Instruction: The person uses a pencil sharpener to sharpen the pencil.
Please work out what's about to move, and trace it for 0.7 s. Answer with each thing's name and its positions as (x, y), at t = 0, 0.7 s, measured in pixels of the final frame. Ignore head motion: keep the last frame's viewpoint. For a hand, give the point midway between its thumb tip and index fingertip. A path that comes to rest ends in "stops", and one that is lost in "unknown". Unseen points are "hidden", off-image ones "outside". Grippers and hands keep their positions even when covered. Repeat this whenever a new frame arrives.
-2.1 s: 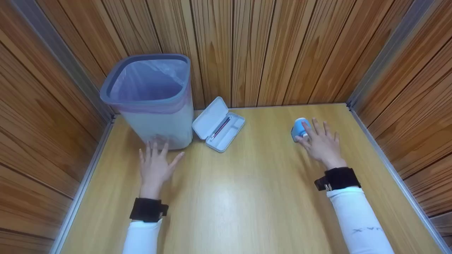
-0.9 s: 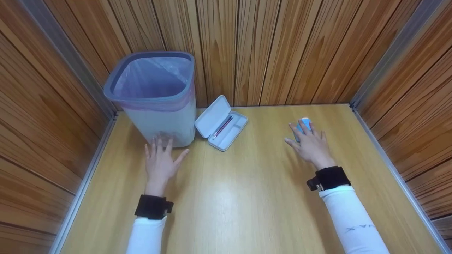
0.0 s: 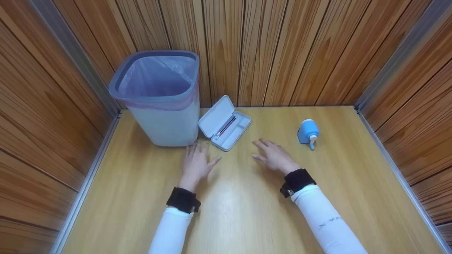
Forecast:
left hand: (217, 149) (232, 155)
right hand: (257, 149) (240, 155)

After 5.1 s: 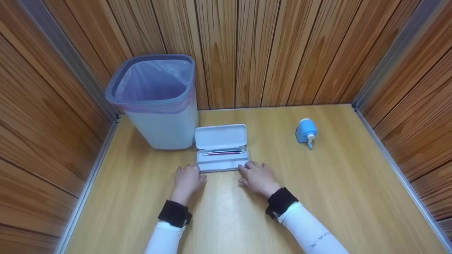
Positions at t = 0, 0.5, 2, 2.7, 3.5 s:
left hand: (206, 174) (206, 174) (207, 169) (211, 163) (223, 157)
right hand: (242, 173) (242, 174) (299, 132) (307, 129) (307, 130)

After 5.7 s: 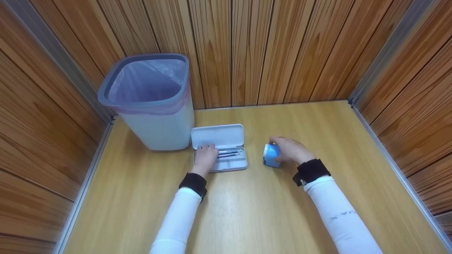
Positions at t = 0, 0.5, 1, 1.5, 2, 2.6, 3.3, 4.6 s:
blue crank pencil sharpener: hidden (268, 160) (263, 164) (258, 164) stops
red striped pencil: hidden (220, 155) (223, 162) (226, 164) (227, 165) (231, 166) (233, 168) (239, 164)

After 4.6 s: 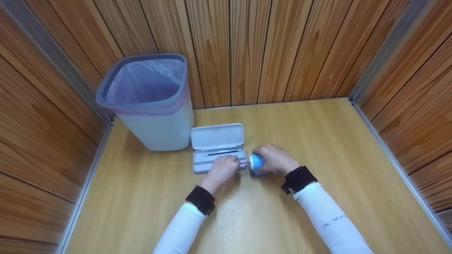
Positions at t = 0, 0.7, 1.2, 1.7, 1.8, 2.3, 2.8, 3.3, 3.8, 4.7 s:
red striped pencil: (239, 164) (240, 163) (239, 163) (239, 163) (239, 163) (239, 163) (240, 164) (234, 165) (232, 163) (228, 170)
left hand: (240, 163) (242, 164) (243, 164) (242, 164) (243, 163) (242, 164) (248, 160) (256, 159) (262, 160) (260, 169)
right hand: (257, 163) (256, 163) (256, 163) (255, 163) (255, 162) (256, 163) (261, 160) (274, 162) (277, 168) (274, 177)

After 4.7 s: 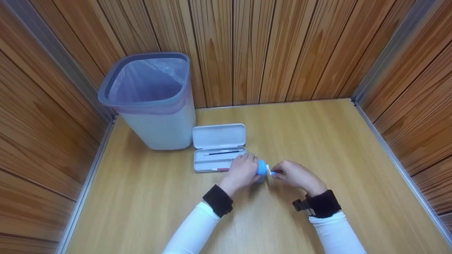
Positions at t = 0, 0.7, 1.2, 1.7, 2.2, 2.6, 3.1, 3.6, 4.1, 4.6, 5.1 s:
right hand: (275, 177) (275, 174) (274, 168) (274, 160) (271, 155) (270, 154) (270, 160) (270, 166) (275, 173) (274, 182) (277, 185)

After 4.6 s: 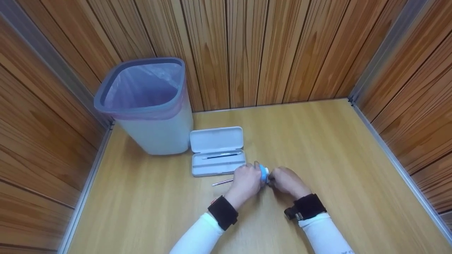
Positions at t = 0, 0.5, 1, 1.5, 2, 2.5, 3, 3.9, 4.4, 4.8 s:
right hand: (273, 184) (276, 187) (277, 186) (275, 178) (273, 167) (272, 163) (271, 161) (271, 165) (271, 174) (272, 182)

